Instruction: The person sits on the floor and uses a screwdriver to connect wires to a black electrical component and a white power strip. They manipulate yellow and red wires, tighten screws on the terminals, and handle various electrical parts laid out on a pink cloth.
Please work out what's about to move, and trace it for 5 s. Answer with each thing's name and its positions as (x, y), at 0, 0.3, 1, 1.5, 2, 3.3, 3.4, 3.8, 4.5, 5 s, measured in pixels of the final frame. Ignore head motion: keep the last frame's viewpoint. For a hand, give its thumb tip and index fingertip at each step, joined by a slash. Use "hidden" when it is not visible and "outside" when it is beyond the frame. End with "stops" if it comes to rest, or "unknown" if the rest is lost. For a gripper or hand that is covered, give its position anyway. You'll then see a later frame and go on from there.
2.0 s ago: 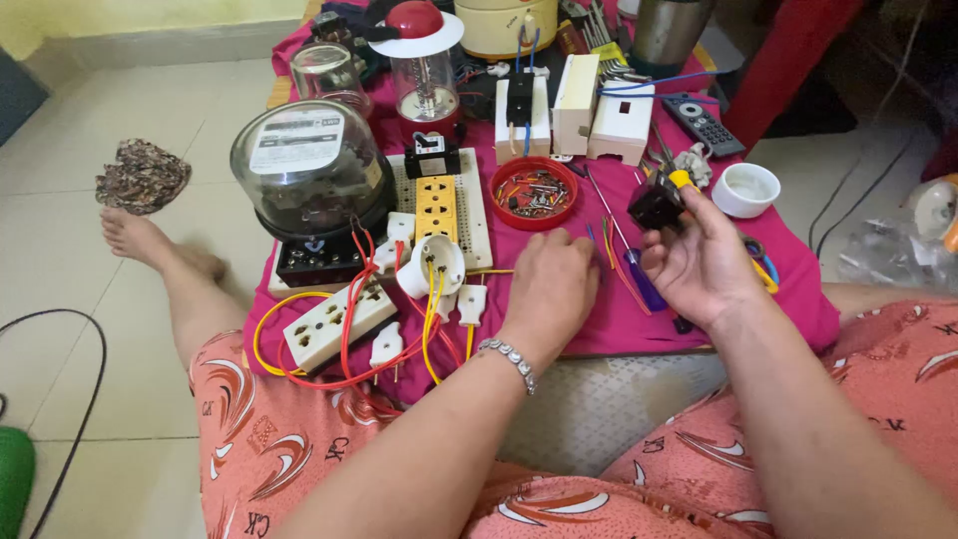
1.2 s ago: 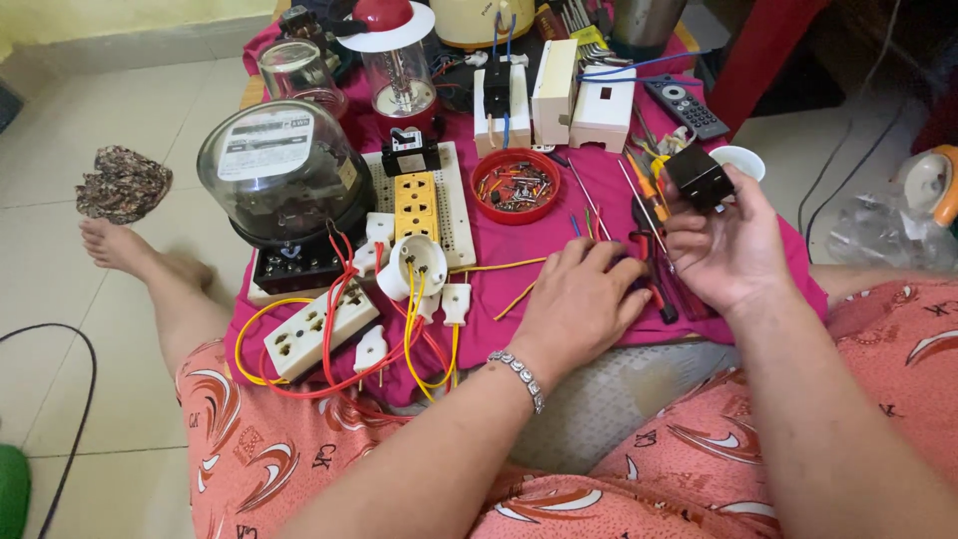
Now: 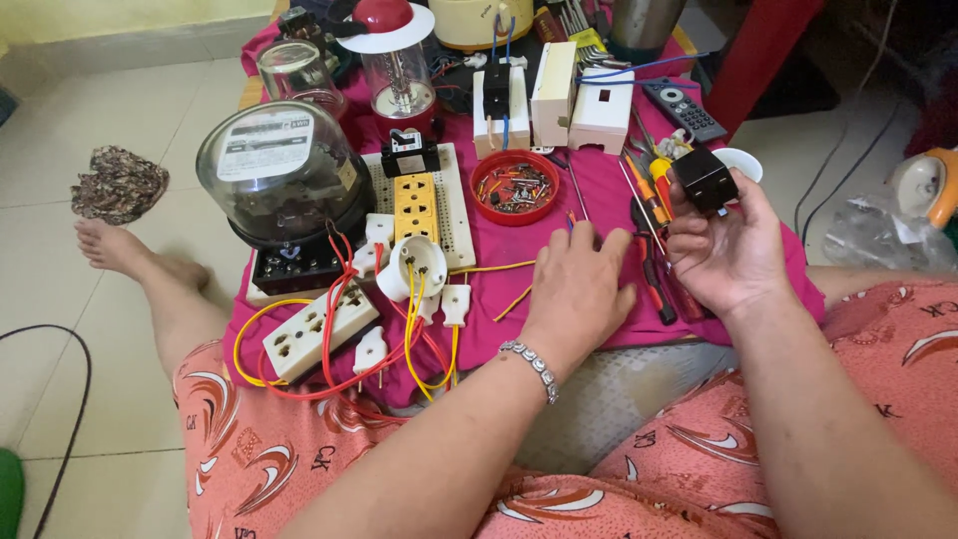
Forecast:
black circuit breaker: (704, 180) (693, 180) (591, 205) (596, 209) (600, 206) (601, 203) (600, 203) (595, 207) (604, 201) (631, 195)
blue-handled screwdriver: (588, 225) (591, 232) (488, 220) (518, 241) (439, 216) (447, 225) (448, 225) (442, 200) (425, 200) (565, 283)
left hand: (622, 284)/(616, 241) (609, 278)/(595, 237) (439, 180)/(442, 175) (553, 249)/(563, 246) (466, 200)/(471, 203) (498, 209)/(475, 213) (498, 211)/(478, 216) (497, 194)/(475, 198) (488, 195)/(471, 193) (587, 265)/(586, 257)
right hand: (734, 171)/(683, 172) (725, 174)/(683, 170) (626, 187)/(603, 206) (631, 195)/(612, 213) (637, 194)/(619, 212) (636, 195)/(615, 209) (636, 195)/(617, 210) (629, 197)/(611, 213) (644, 189)/(620, 204) (674, 187)/(636, 193)

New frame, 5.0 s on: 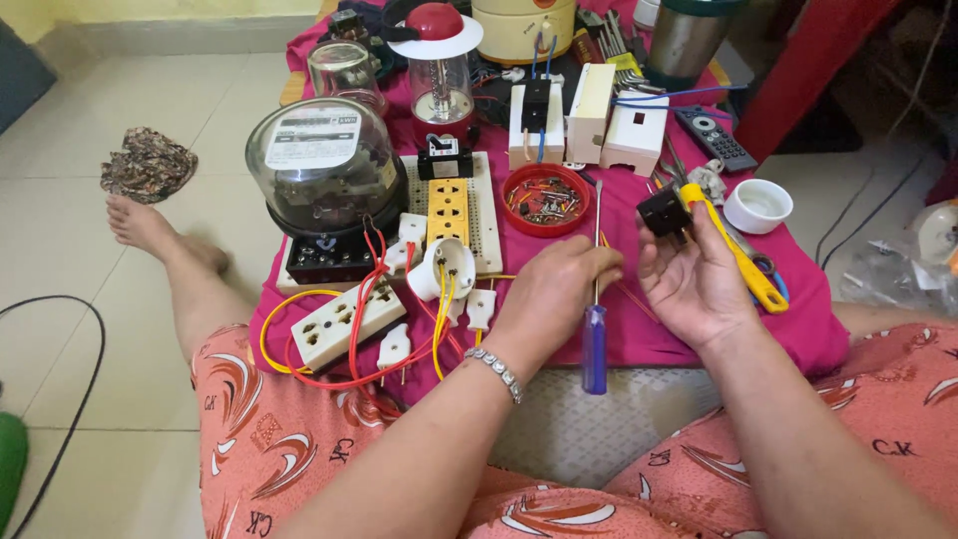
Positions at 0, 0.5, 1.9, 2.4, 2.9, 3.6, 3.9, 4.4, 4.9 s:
black circuit breaker: (663, 211) (657, 212) (634, 218) (629, 219) (627, 218) (615, 225) (613, 226) (610, 222) (603, 210)
blue-handled screwdriver: (596, 290) (636, 303) stops
yellow-green wire piece: (501, 275) (501, 275) (589, 229) (591, 228) (591, 228) (578, 229) (575, 229) (570, 229) (520, 218)
left hand: (618, 274)/(617, 267) (615, 272)/(621, 256) (578, 239)/(579, 235) (580, 239)/(583, 235) (570, 241)/(578, 236) (558, 235)/(566, 235) (556, 240)/(566, 235) (558, 240)/(560, 229) (577, 238)/(552, 225)
right hand: (708, 206)/(668, 210) (698, 204)/(663, 213) (668, 209)/(652, 222) (664, 209)/(651, 225) (662, 212)/(646, 221) (637, 219)/(638, 228) (629, 222)/(639, 230) (628, 214)/(635, 224) (619, 198)/(616, 209)

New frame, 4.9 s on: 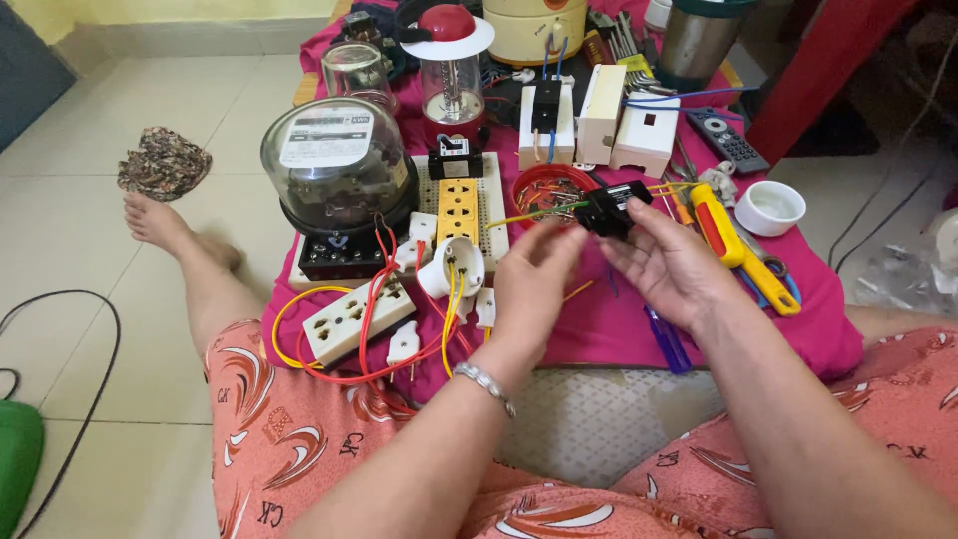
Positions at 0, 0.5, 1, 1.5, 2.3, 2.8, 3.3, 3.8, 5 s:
black circuit breaker: (612, 208) (582, 221) (574, 223) (588, 205) (575, 216) (592, 219) stops
blue-handled screwdriver: (650, 310) (650, 310) (650, 310) (650, 310) (650, 310) (657, 290) (695, 272) (707, 295) (708, 303)
yellow-green wire piece: (530, 216) (500, 227) (485, 230) (490, 222) (490, 238) (503, 237) stops
left hand: (586, 235)/(561, 222) (528, 210)/(550, 193) (515, 211)/(541, 196) (546, 197)/(561, 202) (540, 209)/(544, 206) (561, 209)/(562, 204) (553, 212)/(556, 205) (556, 215)/(563, 208) (556, 219)/(563, 204)
right hand: (629, 196)/(626, 207) (595, 214)/(599, 223) (580, 216)/(590, 225) (597, 197)/(607, 207) (641, 246)/(652, 235) (646, 315)/(651, 290) (686, 281)/(668, 271) (682, 315)/(677, 284) (684, 335)/(680, 308)

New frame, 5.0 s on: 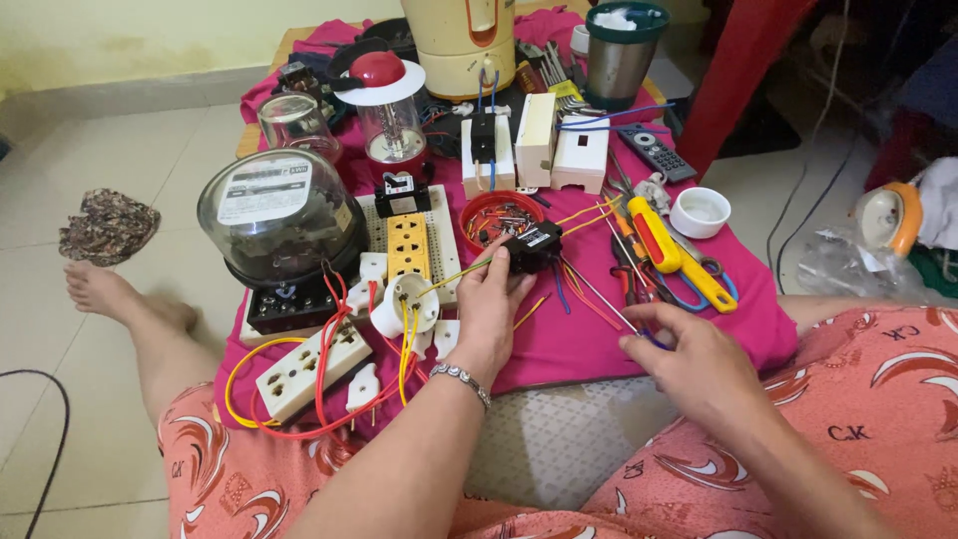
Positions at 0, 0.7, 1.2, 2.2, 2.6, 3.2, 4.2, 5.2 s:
blue-handled screwdriver: (629, 323) (641, 326) (624, 343) (587, 250) (596, 267) stops
red-handled screwdriver: (641, 279) (641, 279) (641, 279) (641, 279) (641, 279) (663, 279) (619, 344) (614, 345)
yellow-green wire piece: (452, 277) (449, 275) (448, 276) (449, 279) (445, 282) (454, 252) (441, 274) (447, 271)
right hand: (630, 348)/(626, 322) (666, 343)/(644, 324) (652, 340)/(623, 325) (589, 285)/(606, 248) (650, 306)/(668, 287) (687, 284)/(680, 275) (628, 372)/(615, 335) (626, 364)/(613, 331)

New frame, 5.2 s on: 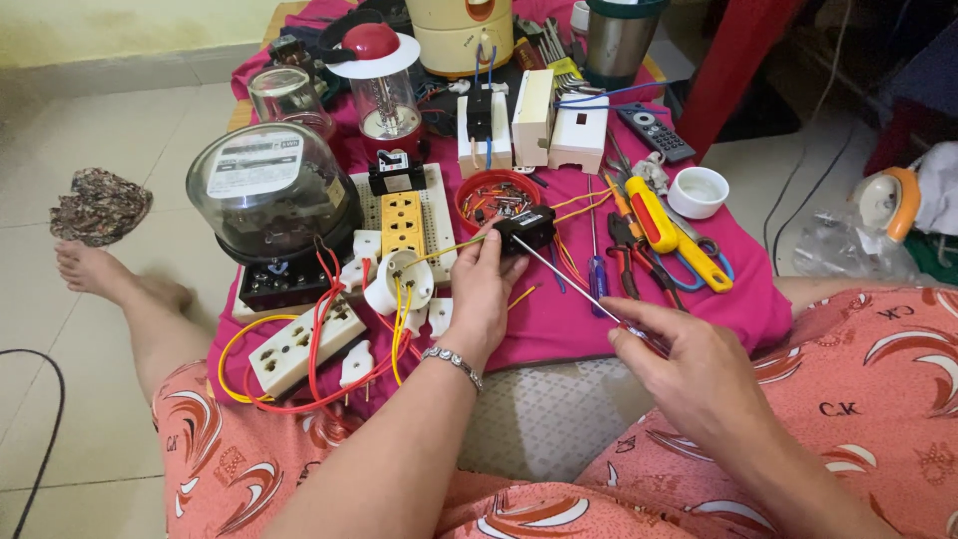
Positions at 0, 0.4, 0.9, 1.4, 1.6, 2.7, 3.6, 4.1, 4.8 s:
right hand: (621, 343)/(608, 310) (617, 336)/(600, 314) (621, 326)/(592, 310) (622, 327)/(600, 318) (614, 341)/(606, 319) (618, 325)/(590, 304) (616, 335)/(597, 307) (628, 310)/(601, 313) (608, 336)/(587, 308)

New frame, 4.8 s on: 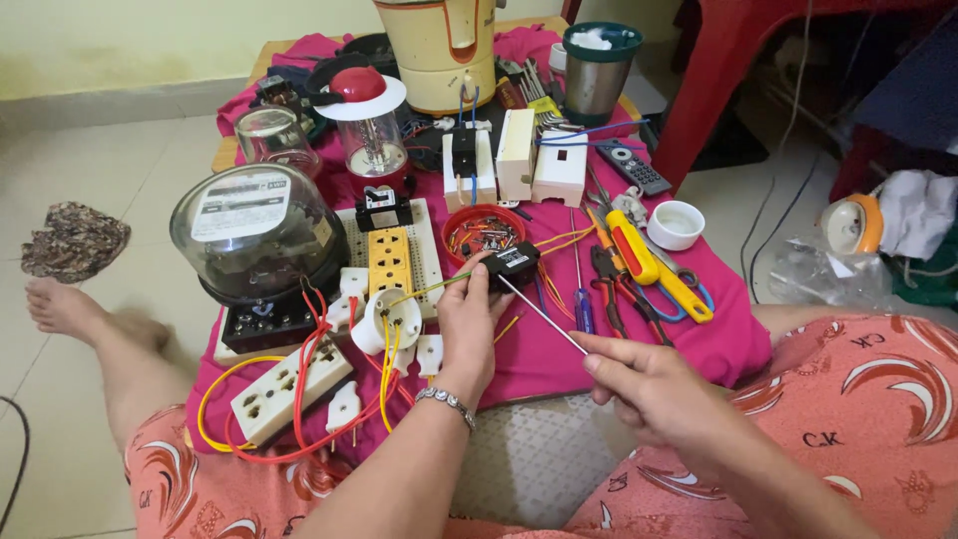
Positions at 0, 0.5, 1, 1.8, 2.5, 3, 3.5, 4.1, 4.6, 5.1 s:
black circuit breaker: (510, 264) (512, 266) (512, 267) (530, 247) (548, 252) (537, 250) (511, 260) (513, 267) stops
red-handled screwdriver: (590, 355) (593, 361) (597, 357) (592, 266) (598, 234) (583, 221) (585, 282) (596, 329) (607, 355) (605, 355)
yellow-green wire piece: (431, 287) (433, 285) (431, 284) (446, 277) (466, 269) (460, 275) (430, 285) (433, 294) stops
left hand: (480, 269)/(491, 252) (483, 270)/(496, 252) (479, 269)/(492, 253) (494, 249)/(499, 230) (504, 266)/(502, 263) (517, 277)/(504, 254) (479, 257)/(485, 243) (477, 267)/(491, 256) stops
right hand: (595, 370)/(573, 341) (607, 354)/(576, 342) (620, 341)/(582, 345) (564, 243)/(573, 265) (558, 232)/(583, 246) (542, 219)/(570, 237) (577, 298)/(571, 291) (600, 345)/(583, 320) (617, 368)/(596, 348) (614, 368)/(595, 351)

